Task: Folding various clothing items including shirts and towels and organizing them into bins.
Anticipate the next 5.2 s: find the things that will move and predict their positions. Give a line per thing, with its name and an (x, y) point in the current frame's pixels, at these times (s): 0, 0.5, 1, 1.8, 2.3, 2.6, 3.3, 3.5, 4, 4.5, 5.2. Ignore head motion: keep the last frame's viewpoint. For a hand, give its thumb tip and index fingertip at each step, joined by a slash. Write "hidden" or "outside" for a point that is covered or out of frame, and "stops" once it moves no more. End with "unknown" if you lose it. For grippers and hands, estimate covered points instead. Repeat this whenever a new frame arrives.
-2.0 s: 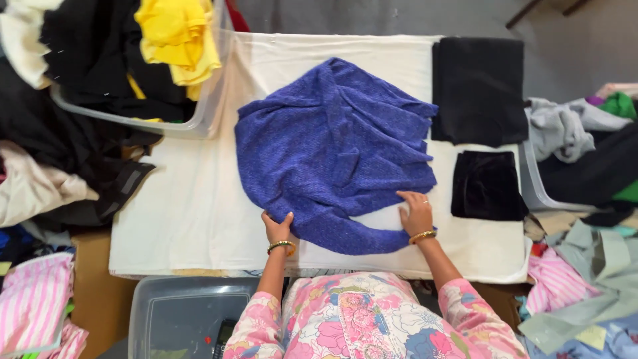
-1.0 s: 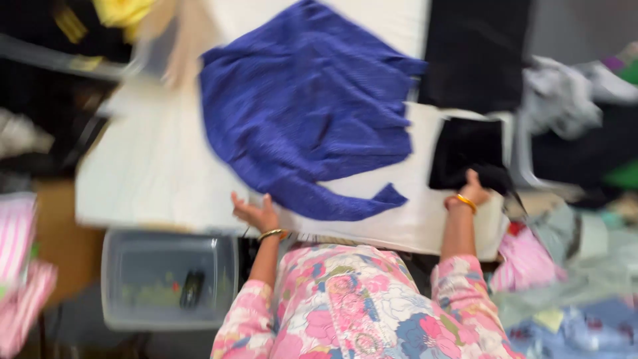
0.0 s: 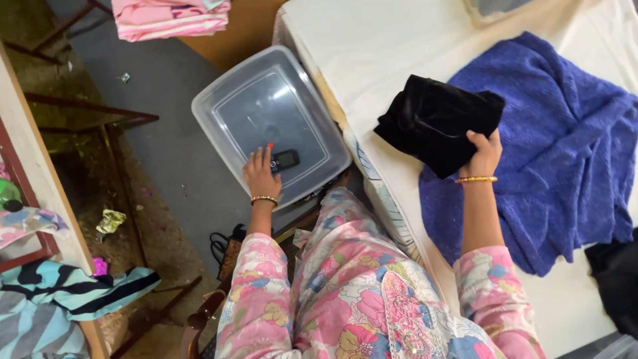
folded black velvet garment: (439, 123) (441, 124) (436, 124) (419, 120) (419, 120) (419, 120) (419, 120) (421, 123) (422, 126) (419, 115) (239, 67)
small black mobile phone: (282, 161) (287, 140) (335, 10) (314, 12) stops
clear plastic bin lid: (270, 127) (270, 127) (270, 127) (259, 131) (252, 129) (241, 128) (618, 155) (618, 155) (555, 158) (552, 135) (552, 135)
left hand: (275, 175)/(264, 149) (293, 152)/(279, 135) (319, 23)/outside (235, 184)/(239, 187) (223, 182)/(223, 184) (213, 190)/(224, 188) (378, 153)/(382, 147) (380, 117)/(375, 104) (403, 112)/(393, 95) (431, 143)/(424, 115) (219, 106)/(218, 73)
right hand: (470, 134)/(477, 119) (433, 169)/(448, 152) (433, 173)/(442, 158) (321, 159)/(333, 143) (315, 164)/(328, 151) (313, 155)/(317, 131) (505, 219)/(520, 199) (534, 231)/(552, 222) (461, 212)/(486, 188) (437, 136)/(433, 123) (271, 78)/(267, 51)

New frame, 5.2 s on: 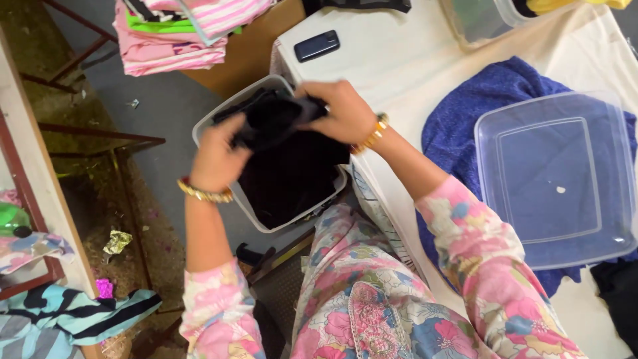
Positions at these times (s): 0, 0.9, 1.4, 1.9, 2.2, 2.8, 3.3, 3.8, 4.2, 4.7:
folded black velvet garment: (276, 120) (271, 138) (272, 142) (275, 139) (281, 156) (301, 157) (288, 148) (288, 148) hidden hidden
clear plastic bin lid: (554, 179) (554, 179) (554, 179) (554, 179) (554, 179) (587, 190) (613, 182) (424, 163) (282, 149) (256, 141)
left hand: (244, 147)/(246, 116) (287, 205)/(297, 193) (293, 208)/(302, 197) (295, 203)/(298, 194) (288, 141)/(277, 125) (251, 118)/(246, 120) (260, 159)/(264, 158) (325, 207)/(328, 199) (228, 206)/(251, 188) (246, 183)/(215, 177)
right hand: (301, 126)/(299, 102) (329, 194)/(317, 188) (325, 195)/(319, 191) (335, 208)/(319, 201) (400, 206)/(392, 196) (515, 237)/(522, 236) (619, 275)/(620, 275) unknown

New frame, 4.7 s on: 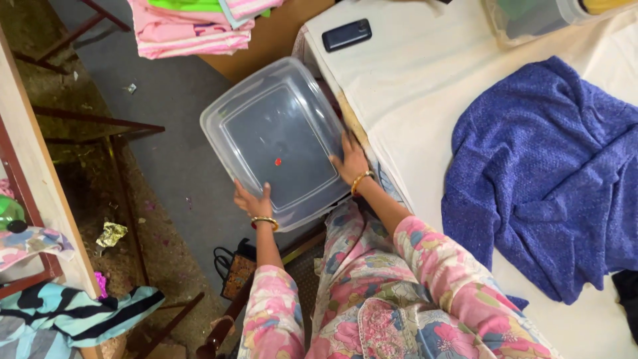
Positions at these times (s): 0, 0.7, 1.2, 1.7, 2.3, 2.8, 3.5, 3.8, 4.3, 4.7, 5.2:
blue knit sweater: (546, 179) (546, 179) (546, 179) (595, 211) (589, 210) (575, 194) (569, 199) (561, 198) (545, 211) (597, 201) (558, 193)
clear plastic bin lid: (277, 143) (276, 142) (349, 141) stops
left hand: (265, 183)/(233, 178) (274, 192)/(239, 183) (345, 165)/(335, 146) (465, 204)/(460, 168) (406, 135)/(418, 117) (521, 216)/(541, 199) (614, 151)/(626, 144) (570, 132)/(577, 128) (608, 126)/(608, 124) outside (594, 145)/(618, 128)
right hand: (332, 153)/(345, 127) (333, 174)/(345, 141) (434, 229)/(428, 220) (547, 300)/(566, 301) (552, 308)/(562, 304) (523, 301)/(533, 286) (547, 292)/(561, 290) (621, 276)/(627, 275) outside outside (629, 232)/outside

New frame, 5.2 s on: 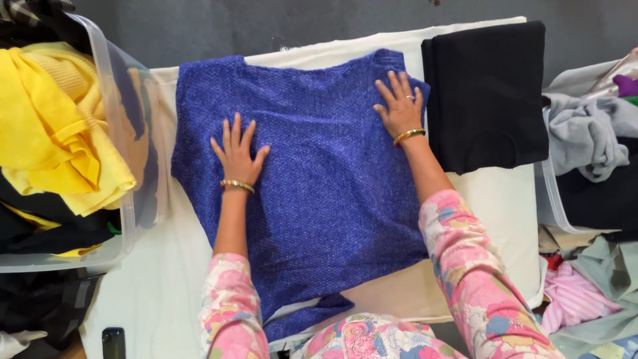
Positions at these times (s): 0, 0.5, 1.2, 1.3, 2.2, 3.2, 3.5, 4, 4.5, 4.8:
blue knit sweater: (314, 179) (312, 179) (311, 172) (309, 168) (303, 180) (315, 176) (316, 151) (312, 154) (316, 147) (317, 149)
left hand: (267, 148)/(253, 124) (228, 165)/(221, 157) (196, 120)/(179, 113) (214, 142)/(190, 128) (236, 323)/(230, 311) (197, 249)/(195, 236) (215, 245)/(201, 237) (225, 249)/(218, 247) (204, 249)/(197, 251) (239, 260)/(236, 255)
right hand: (373, 115)/(372, 89) (397, 91)/(398, 81) (381, 79)/(391, 48) (388, 108)/(398, 77) (432, 245)/(438, 234) (434, 202)/(431, 195) (422, 200)/(434, 177) (439, 188)/(450, 180) (439, 167)/(447, 162) (429, 185)/(454, 172)

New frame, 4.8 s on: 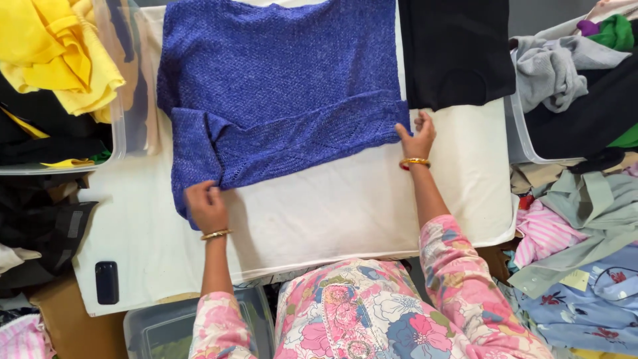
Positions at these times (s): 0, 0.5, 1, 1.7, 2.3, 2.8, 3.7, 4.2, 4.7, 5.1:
blue knit sweater: (284, 88) (289, 83) (292, 83) (299, 96) (301, 126) (299, 125) (295, 127) stops
left hand: (210, 189)/(208, 184) (184, 183)/(154, 178) (193, 180)/(185, 185) (189, 200)/(175, 182) (208, 231)/(200, 214) (154, 201)/(137, 188) (210, 221)/(196, 213) (209, 226)/(206, 213) (205, 218)/(203, 213) (205, 218)/(205, 212)
right hand: (395, 126)/(418, 111) (396, 132)/(406, 126) (411, 122)/(422, 120) (434, 142)/(437, 120) (423, 183)/(421, 170) (405, 181)/(407, 161) (369, 161)/(370, 139) (389, 168)/(395, 157) (387, 180)/(388, 171) (384, 169)/(386, 159)

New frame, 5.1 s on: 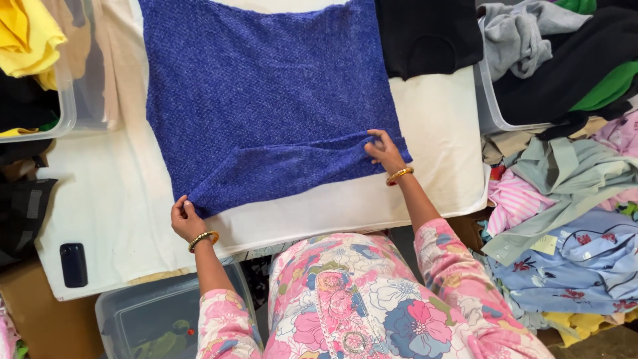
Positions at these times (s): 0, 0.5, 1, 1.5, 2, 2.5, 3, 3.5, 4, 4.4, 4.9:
blue knit sweater: (271, 105) (270, 102) (268, 101) (270, 106) (274, 117) (282, 126) stops
left hand: (186, 201)/(186, 196) (189, 200)/(186, 194) (190, 201)/(185, 194) (219, 222)/(209, 199) (205, 210)/(215, 193) (268, 279)/(263, 279) (262, 278)/(261, 279) (265, 255)/(261, 254) (289, 269)/(274, 244) outside (189, 318)/(168, 304)
right hand: (366, 145)/(367, 135) (365, 146)/(370, 143) (368, 144)/(380, 141) (380, 181)/(369, 164) (386, 166)/(377, 160) (385, 259)/(395, 255) (407, 246)/(405, 241) (320, 191)/(312, 189) (293, 250)/(288, 250) (274, 252)/(268, 249) (382, 171)/(370, 161)

